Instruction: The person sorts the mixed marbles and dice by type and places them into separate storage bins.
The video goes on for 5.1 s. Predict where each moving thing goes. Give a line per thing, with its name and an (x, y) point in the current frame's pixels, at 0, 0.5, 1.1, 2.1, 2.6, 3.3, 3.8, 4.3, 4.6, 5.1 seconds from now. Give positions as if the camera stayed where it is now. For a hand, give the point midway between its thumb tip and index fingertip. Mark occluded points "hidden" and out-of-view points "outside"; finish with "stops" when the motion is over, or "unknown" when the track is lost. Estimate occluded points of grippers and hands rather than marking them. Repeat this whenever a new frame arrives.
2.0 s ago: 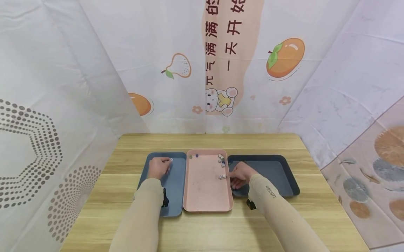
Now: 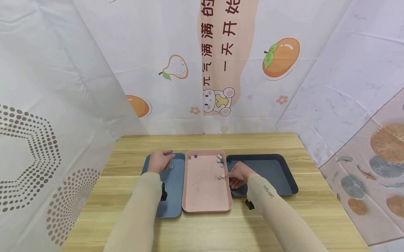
left hand: (171, 154) (187, 148) (204, 154) (211, 167) (214, 172) (216, 176) (216, 179) (216, 179) stops

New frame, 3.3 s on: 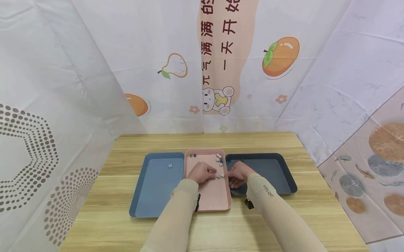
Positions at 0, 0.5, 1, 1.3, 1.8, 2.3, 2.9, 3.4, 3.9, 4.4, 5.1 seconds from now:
small white die: (218, 176) (218, 176) (218, 176) (219, 176) (219, 176) (216, 172) (205, 164) (195, 159) (183, 158) (176, 161) (174, 164)
left hand: (215, 176) (215, 178) (216, 179) (217, 179) (218, 179) (216, 175) (204, 166) (193, 161) (182, 160) (174, 162) (172, 166)

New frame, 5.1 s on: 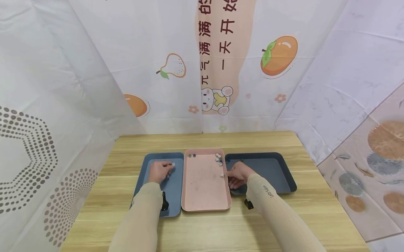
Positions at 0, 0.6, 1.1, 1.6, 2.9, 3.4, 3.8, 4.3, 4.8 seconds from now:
left hand: (171, 167) (172, 169) (173, 171) (172, 171) (173, 166) (182, 158) (192, 156) (201, 156) (207, 159)

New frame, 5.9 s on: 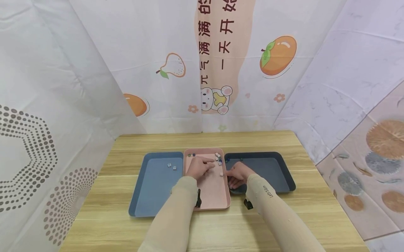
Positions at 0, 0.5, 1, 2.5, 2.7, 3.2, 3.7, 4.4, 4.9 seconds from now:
small white die: (222, 174) (222, 174) (222, 174) (221, 174) (221, 173) (217, 172) (208, 167) (197, 160) (185, 160)
left hand: (213, 164) (217, 167) (218, 170) (221, 178) (221, 177) (218, 175) (207, 170) (195, 162) (184, 161)

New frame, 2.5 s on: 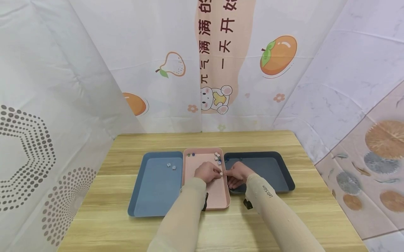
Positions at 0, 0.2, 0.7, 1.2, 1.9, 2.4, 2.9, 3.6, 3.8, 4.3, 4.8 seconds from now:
small white die: (221, 174) (220, 173) (217, 171) (208, 167) (196, 160) (185, 160) (174, 161) (168, 164) (167, 165) (165, 167) (166, 169)
left hand: (221, 177) (220, 177) (217, 175) (207, 169) (195, 162) (183, 161) (172, 164) (166, 167) (164, 167) (163, 170) (163, 172)

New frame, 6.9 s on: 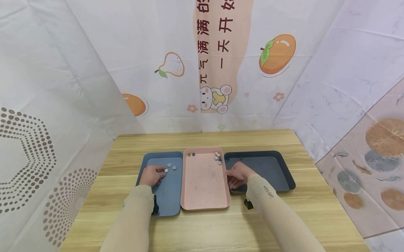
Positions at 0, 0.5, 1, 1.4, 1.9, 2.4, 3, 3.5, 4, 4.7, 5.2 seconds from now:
left hand: (163, 174) (161, 172) (165, 168) (173, 173) (180, 185) stops
right hand: (225, 179) (225, 179) (225, 179) (225, 179) (225, 179) (225, 179) (225, 179) (225, 179) (225, 179) (224, 177) (220, 164)

